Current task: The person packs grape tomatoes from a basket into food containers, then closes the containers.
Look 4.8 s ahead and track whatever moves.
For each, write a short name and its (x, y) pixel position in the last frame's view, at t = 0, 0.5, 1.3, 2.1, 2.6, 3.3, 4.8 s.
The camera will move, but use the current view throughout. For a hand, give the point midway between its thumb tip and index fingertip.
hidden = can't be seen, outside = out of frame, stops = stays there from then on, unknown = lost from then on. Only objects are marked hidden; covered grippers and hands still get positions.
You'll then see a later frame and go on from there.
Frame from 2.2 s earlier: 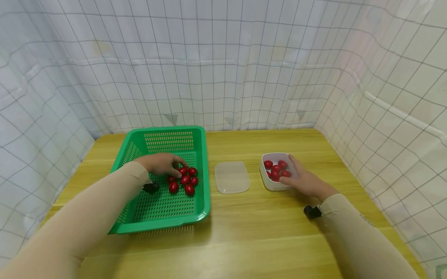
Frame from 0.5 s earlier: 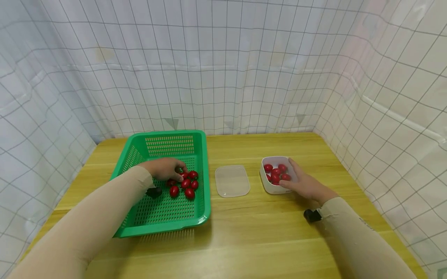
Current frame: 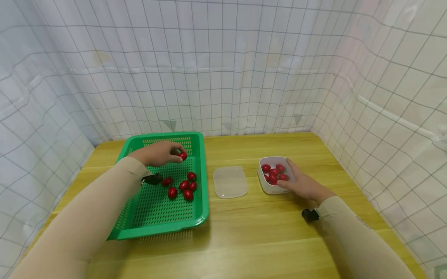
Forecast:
red grape tomato: (183, 156) (196, 140) (242, 146) (263, 154) (270, 156) (276, 159) (286, 178)
left hand: (178, 158) (191, 143) (236, 150) (257, 159) (265, 159) (271, 161) (271, 154)

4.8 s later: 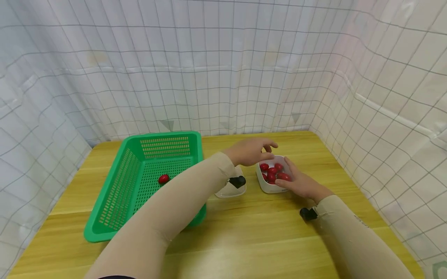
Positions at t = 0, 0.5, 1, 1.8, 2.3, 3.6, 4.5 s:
red grape tomato: hidden (189, 176) (189, 176) (190, 172) (190, 173) (190, 173) (188, 163)
left hand: (269, 153) (222, 130) (187, 154) (186, 175) (187, 175) (186, 175) (183, 167)

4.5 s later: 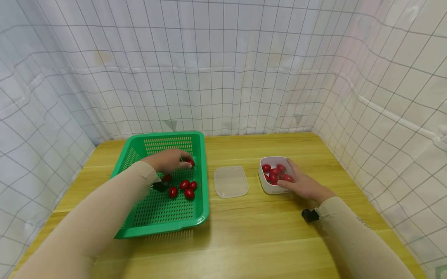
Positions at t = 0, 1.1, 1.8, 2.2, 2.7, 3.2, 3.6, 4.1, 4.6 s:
red grape tomato: (191, 163) (192, 137) (222, 135) (243, 138) (264, 147) (273, 153) (279, 157) (282, 177) (282, 177)
left hand: (186, 166) (188, 140) (217, 139) (239, 142) (259, 152) (268, 157) (273, 158) (273, 153) (259, 147)

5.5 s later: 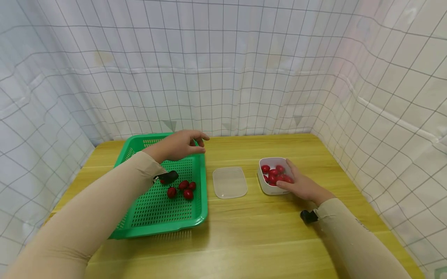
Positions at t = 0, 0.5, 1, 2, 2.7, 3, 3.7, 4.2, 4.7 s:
red grape tomato: (163, 181) (163, 181) (163, 181) (169, 180) (168, 180) (170, 175) (183, 156) (202, 148) (224, 147)
left hand: (201, 146) (176, 160) (162, 178) (164, 183) (164, 182) (167, 178) (180, 159) (198, 150) (220, 150)

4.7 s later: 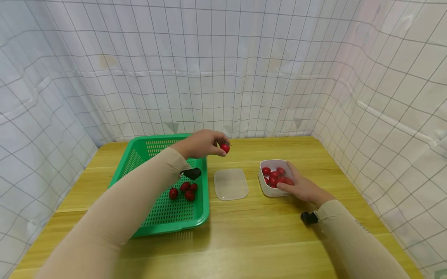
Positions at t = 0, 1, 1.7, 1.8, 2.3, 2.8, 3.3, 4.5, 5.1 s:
red grape tomato: (225, 148) (264, 155) (276, 163) (278, 163) (282, 166) (283, 166) (285, 166) (281, 171) (281, 171)
left hand: (221, 151) (259, 159) (272, 164) (273, 165) (277, 167) (278, 167) (281, 167) (235, 142) (185, 162)

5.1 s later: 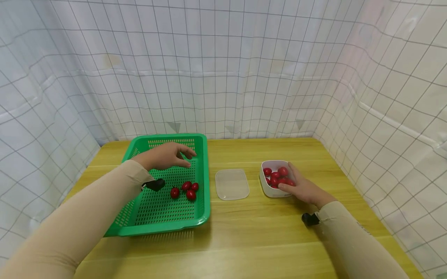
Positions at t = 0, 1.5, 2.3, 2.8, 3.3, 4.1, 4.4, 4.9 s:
red grape tomato: (195, 187) (195, 187) (194, 187) (195, 183) (195, 177) (196, 155) (208, 147) (237, 146)
left hand: (187, 162) (190, 188) (188, 189) (188, 185) (188, 182) (191, 157) (202, 150) (231, 149)

